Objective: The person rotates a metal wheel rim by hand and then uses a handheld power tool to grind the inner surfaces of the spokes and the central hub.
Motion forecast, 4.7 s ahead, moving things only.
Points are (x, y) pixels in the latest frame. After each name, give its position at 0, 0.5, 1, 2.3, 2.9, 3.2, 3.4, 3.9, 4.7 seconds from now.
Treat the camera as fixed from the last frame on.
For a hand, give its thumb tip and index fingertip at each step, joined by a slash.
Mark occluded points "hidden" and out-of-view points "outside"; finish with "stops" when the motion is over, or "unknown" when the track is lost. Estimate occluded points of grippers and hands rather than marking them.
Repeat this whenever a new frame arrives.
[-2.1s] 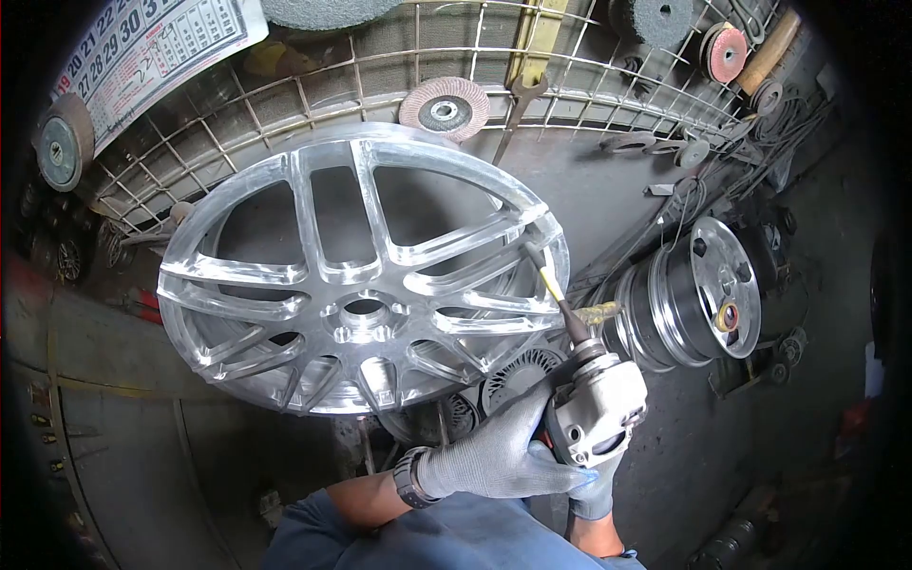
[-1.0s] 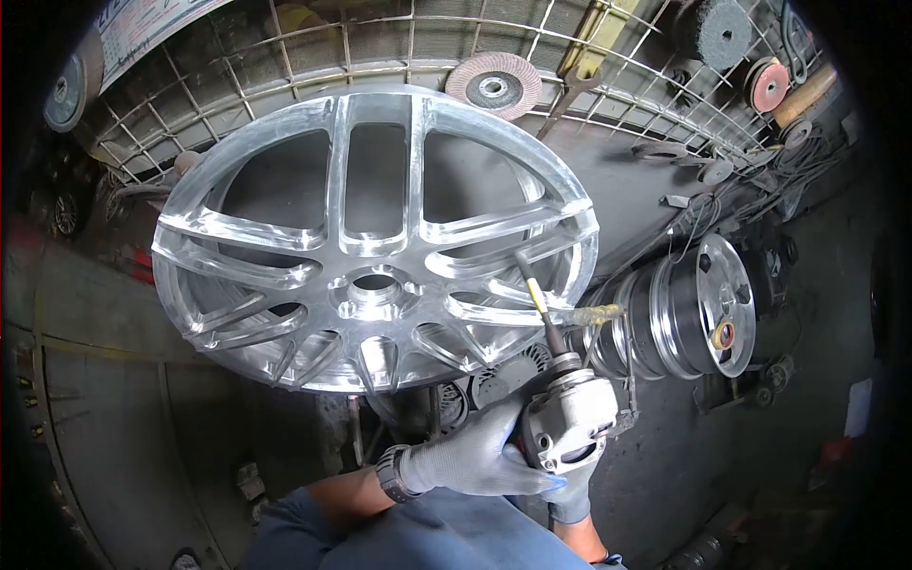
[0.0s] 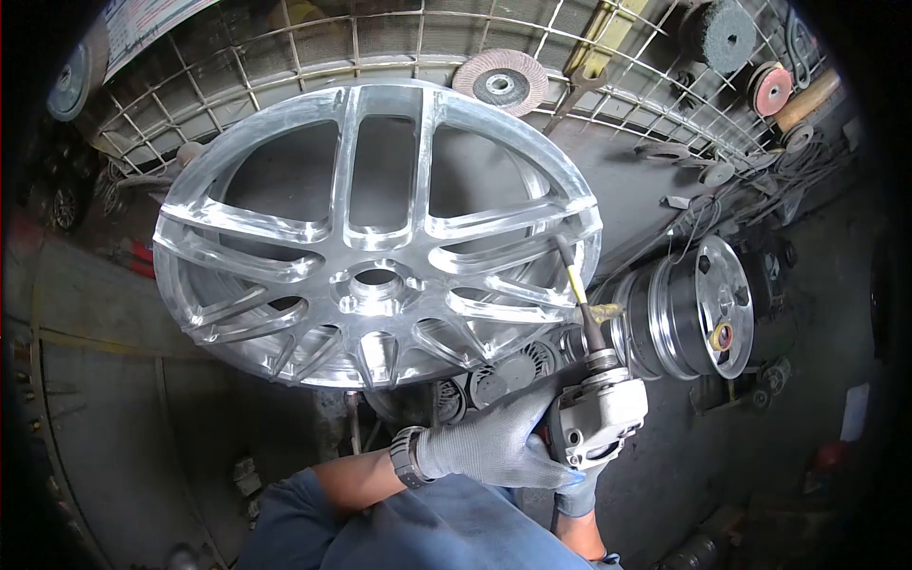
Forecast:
handheld grinder with long sanding bit: (598, 413) (582, 417) (524, 412) (485, 412) (591, 413) (553, 419) (533, 418) (516, 418) (553, 420)
left hand: (571, 480)/(592, 370) (556, 482)/(569, 376) (514, 477)/(517, 381) (477, 475)/(483, 373) (555, 476)/(583, 376) (527, 482)/(547, 377) (515, 482)/(532, 380) (500, 481)/(514, 380) (529, 478)/(548, 381)

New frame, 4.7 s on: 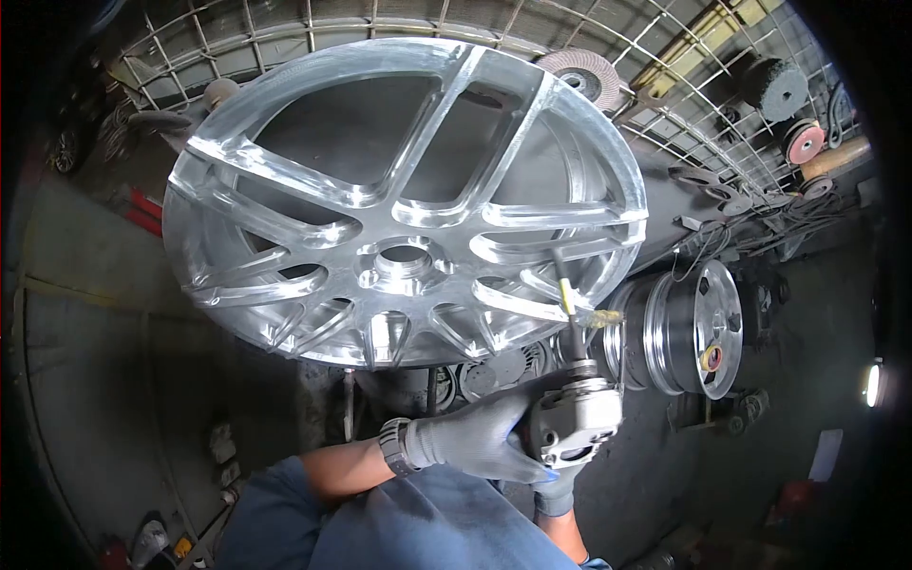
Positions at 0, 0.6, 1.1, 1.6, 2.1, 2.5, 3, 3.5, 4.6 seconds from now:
handheld grinder with long sanding bit: (576, 419) (565, 421) (590, 419) (567, 420) (563, 419) (556, 417) (512, 407) (508, 409) (559, 415)
left hand: (553, 474)/(579, 380) (541, 479)/(567, 379) (561, 474)/(587, 377) (544, 477)/(572, 378) (542, 474)/(568, 381) (533, 475)/(559, 381) (500, 468)/(515, 378) (501, 473)/(517, 380) (547, 478)/(561, 385)
right hand: (516, 446)/(563, 408) (506, 448)/(551, 406) (533, 442)/(565, 408) (511, 443)/(546, 410) (507, 441)/(544, 404) (502, 441)/(540, 403) unknown

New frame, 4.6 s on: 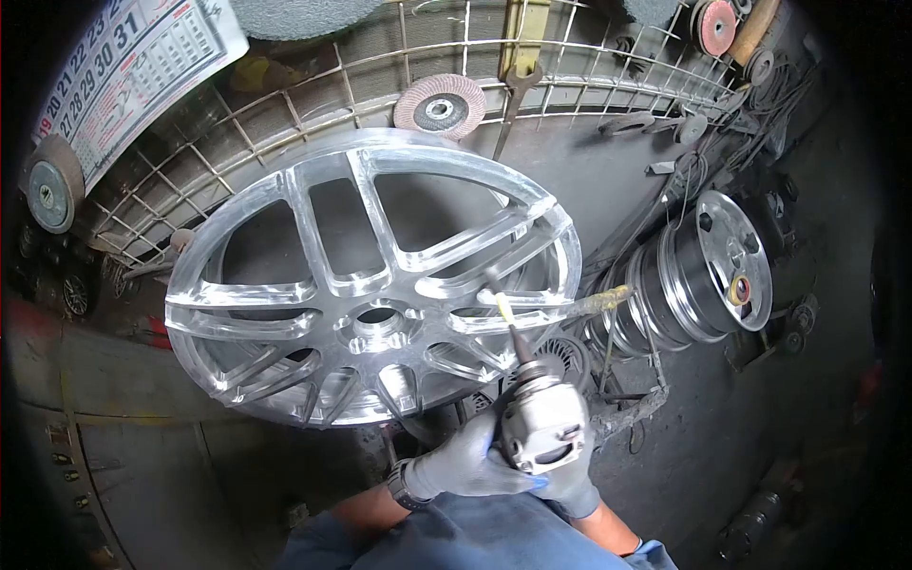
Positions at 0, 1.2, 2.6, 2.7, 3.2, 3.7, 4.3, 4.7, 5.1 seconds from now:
silver multi-spoke wheel rim: (373, 295) (373, 295) (376, 306) (372, 308) (368, 316) (379, 317) (376, 307) (372, 297) (372, 297)
handheld grinder with long sanding bit: (543, 422) (562, 466) (501, 516) (484, 525) (433, 521) (420, 516) (460, 506) (528, 463) (515, 435)
left hand: (542, 485)/(538, 392) (523, 524)/(527, 465) (280, 456)/(274, 436) (269, 456)/(261, 435) (291, 489)/(289, 478) (308, 493)/(304, 486) (334, 514)/(337, 495) (474, 539)/(464, 416) (509, 512)/(509, 392)
right hand: (501, 463)/(547, 391) (522, 510)/(565, 438) (450, 527)/(489, 504) (432, 530)/(472, 510) (388, 523)/(420, 509) (384, 526)/(411, 503) (414, 516)/(439, 487) (481, 479)/(510, 436) (479, 471)/(500, 413)

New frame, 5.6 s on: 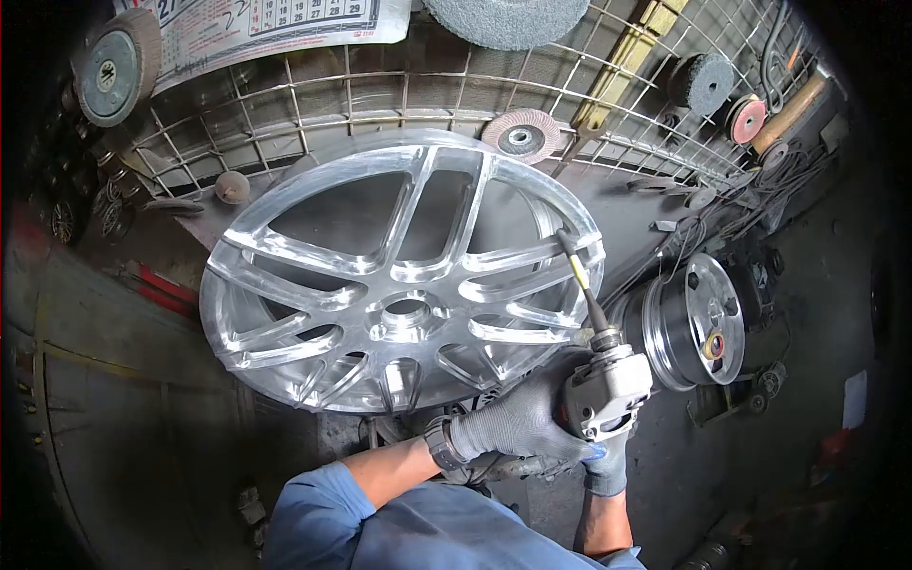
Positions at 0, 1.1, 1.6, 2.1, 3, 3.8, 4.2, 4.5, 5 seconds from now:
handheld grinder with long sanding bit: (607, 393) (614, 387) (619, 384) (612, 382) (603, 393) (569, 401) (573, 396) (584, 394) (524, 411)
left hand: (594, 453)/(604, 359) (612, 439)/(609, 348) (618, 439)/(617, 350) (611, 442)/(611, 348) (593, 455)/(604, 357) (572, 462)/(584, 393) (581, 459)/(584, 379) (578, 461)/(597, 374) (530, 471)/(541, 402)
right hand: (567, 418)/(584, 381) (576, 419)/(590, 382) (577, 416)/(593, 377) (573, 422)/(596, 372) (566, 431)/(599, 363) (554, 434)/(593, 363) (556, 430)/(594, 361) (560, 424)/(600, 357) (516, 441)/(550, 377)

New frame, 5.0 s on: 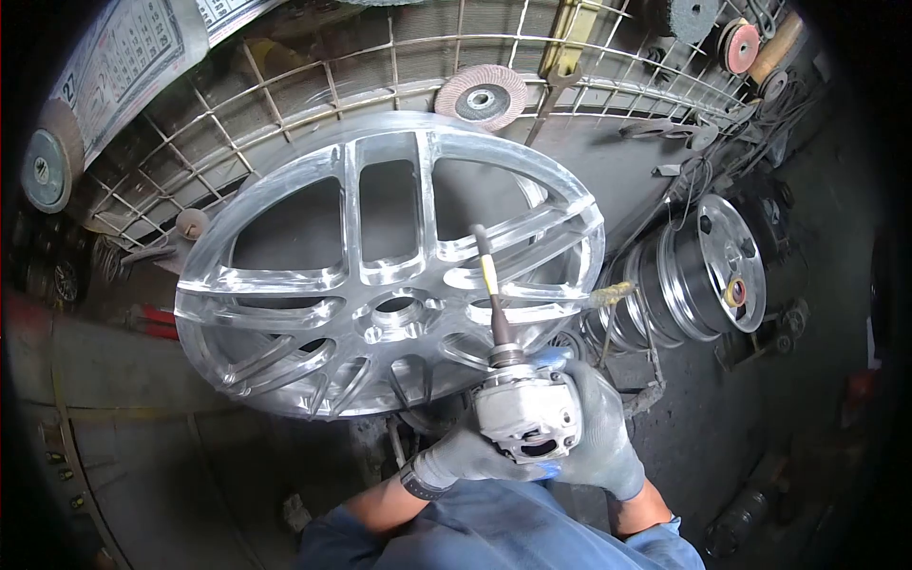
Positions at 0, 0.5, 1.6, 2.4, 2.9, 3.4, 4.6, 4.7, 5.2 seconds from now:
handheld grinder with long sanding bit: (527, 412) (589, 391) (562, 403) (518, 408) (541, 408) (582, 394) (603, 393) (592, 394) (525, 408)
left hand: (539, 477)/(548, 395) (592, 461)/(595, 359) (569, 471)/(572, 371) (528, 477)/(532, 389) (553, 467)/(537, 370) (581, 464)/(578, 346) (605, 462)/(602, 347) (597, 461)/(591, 350) (542, 471)/(524, 371)
right hand: (521, 445)/(552, 373) (554, 432)/(598, 354) (539, 438)/(576, 365) (501, 448)/(532, 377) (516, 448)/(544, 368) (543, 437)/(584, 361) (560, 431)/(599, 358) (553, 433)/(592, 360) (500, 449)/(529, 375)

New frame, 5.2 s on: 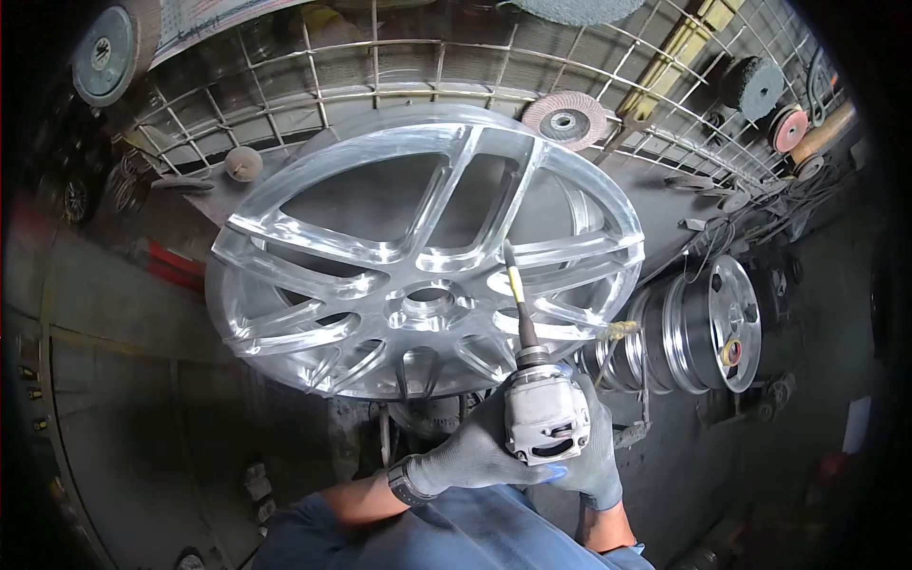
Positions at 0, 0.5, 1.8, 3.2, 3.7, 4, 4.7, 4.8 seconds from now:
handheld grinder with long sanding bit: (547, 415) (587, 448) (495, 451) (475, 426) (453, 431) (455, 434) (445, 427) (449, 433)
left hand: (555, 476)/(551, 381) (585, 503)/(582, 402) (478, 527)/(493, 418) (460, 488)/(484, 407) (463, 493)/(472, 420) (469, 497)/(473, 418) (448, 493)/(452, 416) (452, 498)/(457, 421)
right hand: (516, 451)/(556, 385) (541, 488)/(569, 432) (449, 488)/(502, 417) (431, 459)/(491, 390) (418, 471)/(464, 393) (425, 471)/(477, 391) stops

